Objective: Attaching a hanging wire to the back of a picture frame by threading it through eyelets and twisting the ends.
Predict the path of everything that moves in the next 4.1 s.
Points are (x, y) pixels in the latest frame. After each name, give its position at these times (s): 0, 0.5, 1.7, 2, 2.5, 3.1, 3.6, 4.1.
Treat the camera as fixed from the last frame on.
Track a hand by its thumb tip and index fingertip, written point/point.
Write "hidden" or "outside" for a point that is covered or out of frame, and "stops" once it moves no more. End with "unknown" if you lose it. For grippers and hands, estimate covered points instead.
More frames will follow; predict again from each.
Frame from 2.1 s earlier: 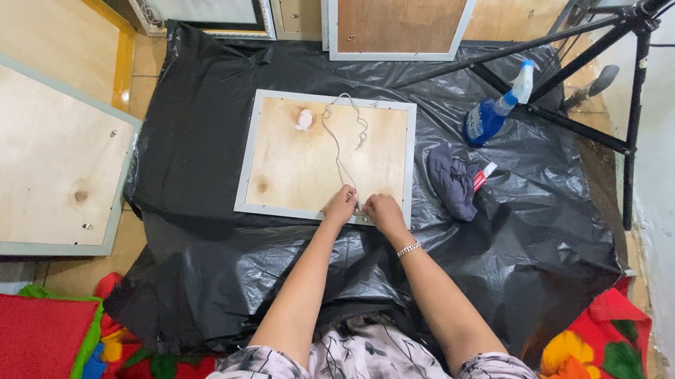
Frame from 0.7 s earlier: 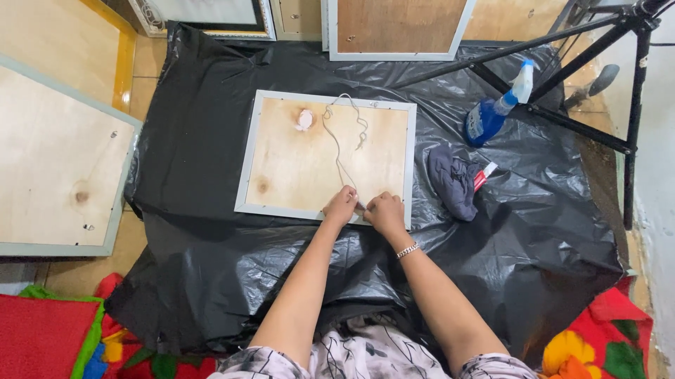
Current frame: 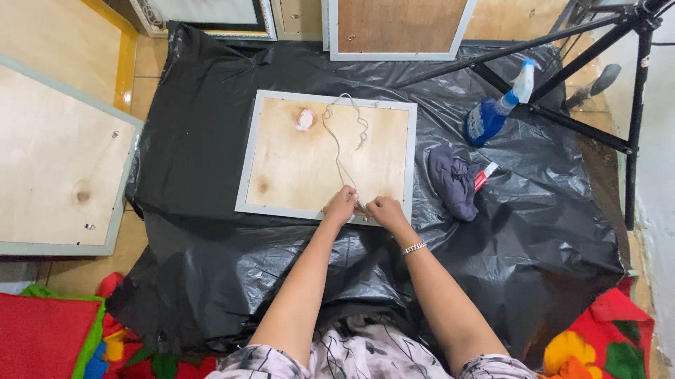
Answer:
right hand: (369, 204)/(371, 210) (365, 217)/(367, 209) (369, 212)/(368, 209) (370, 211)/(371, 207) (369, 213)/(369, 211) (367, 211)/(365, 213) (358, 221)/(367, 215) (366, 215)/(367, 214)

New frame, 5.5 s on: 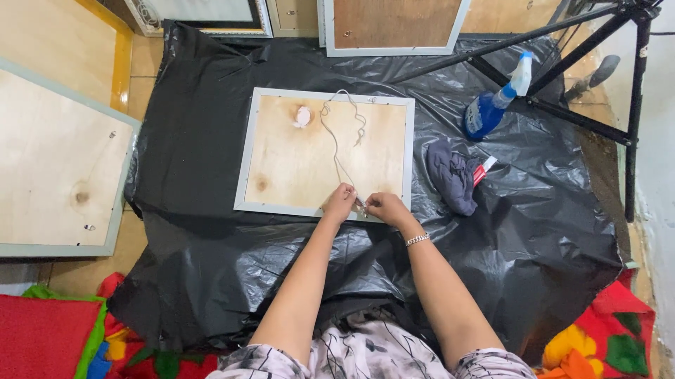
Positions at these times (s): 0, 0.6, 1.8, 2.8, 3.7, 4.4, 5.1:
left hand: (358, 191)/(357, 192) (366, 213)/(363, 205) (360, 205)/(359, 206) (360, 192)/(357, 191) (357, 185)/(356, 185) (343, 185)/(341, 186) (318, 202)/(321, 205)
right hand: (367, 210)/(367, 208) (368, 206)/(369, 209) (366, 204)/(366, 207) (362, 200)/(363, 195) (361, 204)/(362, 202) (384, 188)/(378, 196) (410, 191)/(421, 188)

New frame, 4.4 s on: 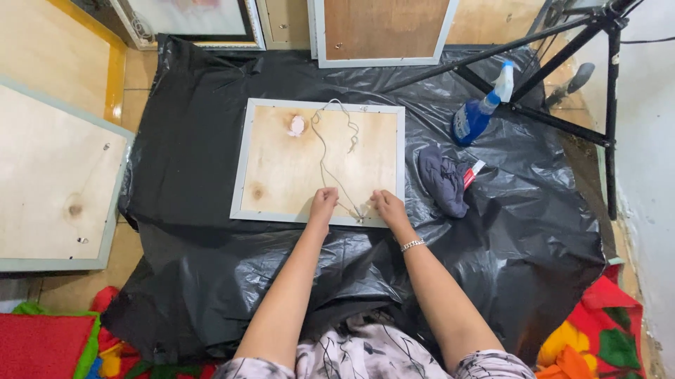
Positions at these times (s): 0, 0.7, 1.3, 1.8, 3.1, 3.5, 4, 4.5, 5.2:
left hand: (337, 188)/(335, 190) (313, 206)/(315, 209) (312, 207)/(309, 220) (308, 205)/(306, 214) (282, 198)/(276, 190) (293, 217)/(287, 206) (258, 202)/(257, 199) (335, 207)/(337, 214) (319, 214)/(333, 213)
right hand: (376, 190)/(371, 198) (402, 193)/(412, 190) (406, 196)/(411, 194) (406, 195)/(410, 192) (434, 183)/(427, 188) (431, 183)/(426, 188) (485, 195)/(479, 194) (398, 170)/(400, 168) (373, 122)/(375, 114)

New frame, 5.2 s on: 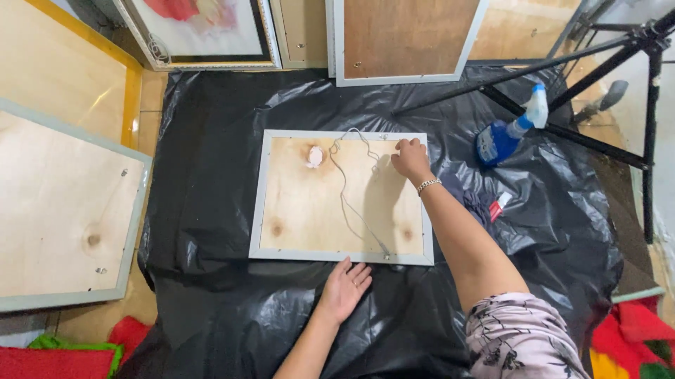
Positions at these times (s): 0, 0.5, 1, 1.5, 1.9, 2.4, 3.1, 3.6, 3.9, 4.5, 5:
small white picture frame with plywood back: (343, 196) (346, 199) (354, 197) (384, 203) (340, 185) (355, 199) (373, 236) (376, 235) (371, 236) (350, 232) (343, 232)
left hand: (345, 262)/(358, 257) (349, 265)/(361, 263) (349, 274)/(361, 262) (351, 278)/(363, 272) (289, 219)/(264, 215) (292, 197)/(276, 192) (319, 187)/(315, 177) (302, 199)/(288, 184) (305, 258)/(271, 254) (286, 256)/(273, 256) (278, 246)/(254, 249)
right hand: (397, 157)/(399, 148) (373, 151)/(386, 131) (380, 135)/(395, 124) (425, 125)/(445, 118) (425, 169)/(438, 165) (428, 221)/(434, 225) (427, 257)/(425, 270) (427, 255)/(421, 265) (422, 254)/(413, 265) (463, 189)/(469, 190) (442, 185)/(448, 189)

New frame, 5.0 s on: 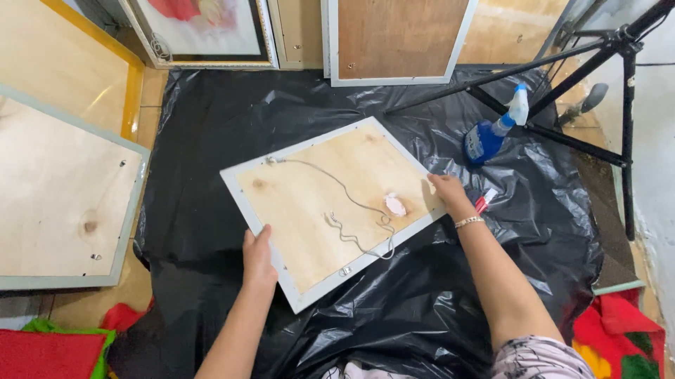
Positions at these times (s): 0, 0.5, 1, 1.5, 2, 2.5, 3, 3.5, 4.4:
small white picture frame with plywood back: (332, 208) (362, 182) (366, 184) (361, 187) stops
gray hanging wire: (354, 202) (354, 202) (354, 202) (354, 202) (362, 217) (361, 220) (350, 221) (336, 207) (335, 203)
gray-purple cloth: (465, 193) (465, 193) (465, 193) (472, 221) (472, 202) (510, 189) (495, 210) stops
left hand: (270, 217)/(248, 221) (279, 176)/(273, 169) (288, 189)/(277, 175) (348, 251)/(351, 227) (338, 246)/(342, 240) (332, 235)/(332, 233) (313, 218)/(312, 216) (297, 206)/(293, 206) (308, 228)/(307, 220)
right hand: (429, 174)/(434, 179) (461, 202)/(469, 209) (450, 214)/(447, 219) (452, 226)/(451, 198) (472, 204)/(471, 198) (500, 201)/(507, 189) (345, 240)/(345, 228) (330, 239)/(328, 233) (310, 224)/(309, 218)

